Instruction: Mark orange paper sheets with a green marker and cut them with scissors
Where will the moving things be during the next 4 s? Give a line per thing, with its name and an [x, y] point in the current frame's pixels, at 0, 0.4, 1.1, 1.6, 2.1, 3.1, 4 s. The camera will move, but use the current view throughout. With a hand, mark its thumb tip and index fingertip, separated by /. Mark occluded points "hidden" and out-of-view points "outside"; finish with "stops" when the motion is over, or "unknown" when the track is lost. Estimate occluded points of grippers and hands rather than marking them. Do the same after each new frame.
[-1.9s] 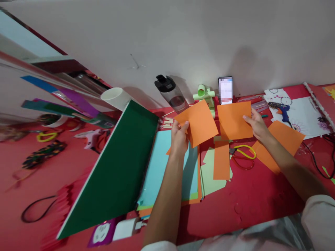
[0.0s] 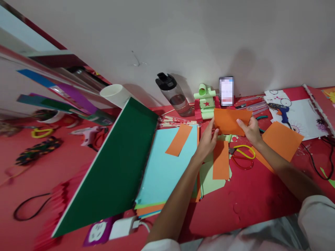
orange paper square: [232, 121] [232, 122] [233, 117] [227, 129] [228, 128] [240, 114] [243, 112]
orange paper square: [231, 121] [231, 122] [233, 117] [227, 129] [228, 128] [240, 115] [243, 113]
orange paper strip: [221, 160] [221, 160] [221, 160] [221, 160] [221, 160] [221, 160] [197, 136]
left hand: [220, 128]/[218, 117] [221, 128]/[216, 115] [218, 125]/[216, 116] [211, 124]/[211, 119] [214, 128]/[213, 120] [218, 147]/[217, 135] [194, 127]/[191, 122]
right hand: [237, 119]/[238, 117] [235, 120]/[235, 118] [239, 117]/[239, 114] [234, 128]/[230, 119] [236, 124]/[233, 118] [248, 113]/[249, 112] [250, 112]/[250, 110]

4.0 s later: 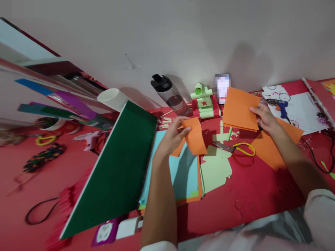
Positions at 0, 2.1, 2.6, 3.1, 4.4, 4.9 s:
orange paper square: [241, 109] [240, 140] [243, 140] [242, 141] [245, 143] [245, 143]
orange paper square: [241, 110] [240, 140] [243, 141] [242, 142] [245, 144] [245, 144]
orange paper strip: [195, 136] [178, 141] stops
right hand: [247, 109]/[248, 107] [248, 131]/[250, 126] [249, 132]/[249, 126] [246, 134]/[242, 126] [249, 126]/[245, 124] [248, 128]/[244, 125]

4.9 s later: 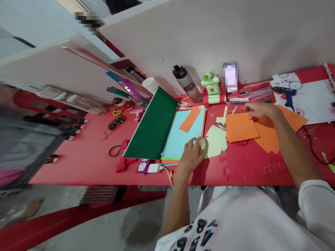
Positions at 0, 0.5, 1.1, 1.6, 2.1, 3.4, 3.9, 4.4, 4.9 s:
orange paper square: [241, 128] [241, 128] [241, 128] [241, 128] [241, 128] [241, 128] [241, 128] [241, 128] [229, 118]
orange paper square: [241, 128] [241, 128] [241, 128] [241, 128] [241, 128] [241, 128] [241, 128] [241, 128] [229, 118]
large orange paper sheet: hidden [199, 143] [199, 143] [198, 141] [199, 139] [222, 136] [256, 145] [266, 123] [276, 121]
light blue and green paper sheets: [182, 136] [181, 135] [177, 135] [176, 135] [175, 136] [174, 137] [181, 135] [178, 137] [178, 137]
left hand: [198, 151]/[202, 138] [189, 149]/[198, 138] [195, 139]/[194, 141] [192, 140]/[193, 143] [196, 139]/[194, 138] [193, 145]/[195, 136] [196, 148]/[201, 139] [225, 123]/[223, 115] [217, 112]/[216, 107]
right hand: [248, 114]/[245, 112] [245, 114]/[243, 110] [243, 117]/[240, 114] [196, 135]/[195, 131] [195, 133]/[198, 132] [235, 128]/[243, 133] [260, 125]/[258, 114] [285, 110]/[287, 103] [282, 109]/[284, 102]

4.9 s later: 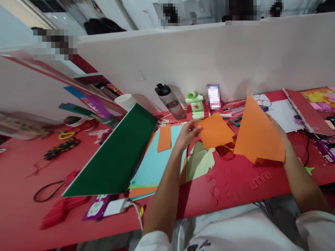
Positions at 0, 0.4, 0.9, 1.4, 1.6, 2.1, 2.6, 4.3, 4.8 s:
orange paper square: [215, 131] [187, 130] [211, 141] [213, 143] [216, 147] [232, 137] [247, 134] [278, 132] [272, 132]
orange paper square: [215, 132] [187, 131] [211, 142] [213, 144] [216, 148] [232, 138] [247, 135] [278, 132] [272, 133]
large orange paper sheet: [258, 132] [237, 141] [231, 158] [232, 161] [234, 165] [242, 163] [250, 164] [269, 164] [263, 169]
pale green paper scrap: [200, 161] [200, 161] [200, 161] [200, 161] [200, 161] [202, 161] [202, 155] [199, 160] [199, 160]
left hand: [202, 128]/[201, 123] [179, 129]/[176, 131] [203, 135]/[197, 137] [205, 135]/[203, 129] [207, 136]/[206, 127] [201, 159]/[200, 154] [201, 150]/[194, 148] [217, 135]/[217, 132] [213, 123]/[216, 122]
right hand: [260, 121]/[261, 116] [246, 129]/[246, 126] [236, 135]/[235, 132] [232, 129]/[231, 117] [216, 131]/[211, 122] [231, 125]/[231, 123] [241, 120]/[240, 117] [270, 111]/[270, 109] [267, 110]/[268, 109]

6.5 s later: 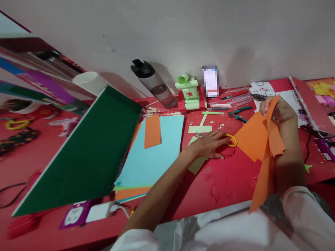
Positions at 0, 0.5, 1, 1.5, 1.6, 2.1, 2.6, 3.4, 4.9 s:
orange paper square: [275, 134] [280, 129] [268, 134] [219, 141] [216, 141] [212, 140] [212, 138] stops
orange paper square: [275, 135] [281, 126] [268, 129] [217, 138] [212, 138] [209, 137] [209, 134] [209, 134] [207, 135]
large orange paper sheet: [264, 171] [266, 169] [259, 168] [226, 165] [223, 165] [218, 161] [218, 159] [218, 157] [221, 159]
yellow-handled scissors: [226, 142] [229, 140] [242, 140] [256, 141] [259, 141] stops
right hand: [266, 110]/[266, 111] [275, 106]/[273, 109] [263, 110]/[265, 111] [216, 125]/[214, 126] [212, 127]/[210, 128] [206, 128]/[203, 128] [206, 126]/[200, 123] stops

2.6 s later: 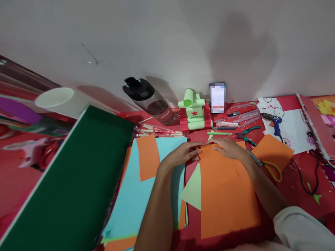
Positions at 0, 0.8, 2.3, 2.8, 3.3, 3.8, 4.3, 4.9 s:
orange paper square: [220, 163] [219, 162] [218, 167] [209, 167] [195, 166] [158, 176] [144, 181] [144, 181]
left hand: [205, 152]/[207, 147] [201, 152]/[205, 147] [207, 153]/[206, 146] [203, 148]/[205, 147] [187, 143]/[185, 144] [149, 154]/[154, 150] [209, 152]/[211, 145] [204, 150]/[206, 141]
right hand: [213, 148]/[206, 145] [215, 147]/[208, 146] [214, 146]/[208, 145] [213, 147]/[209, 145] [214, 152]/[211, 147] [217, 152]/[211, 150] [216, 150]/[211, 147] [219, 144]/[213, 142]

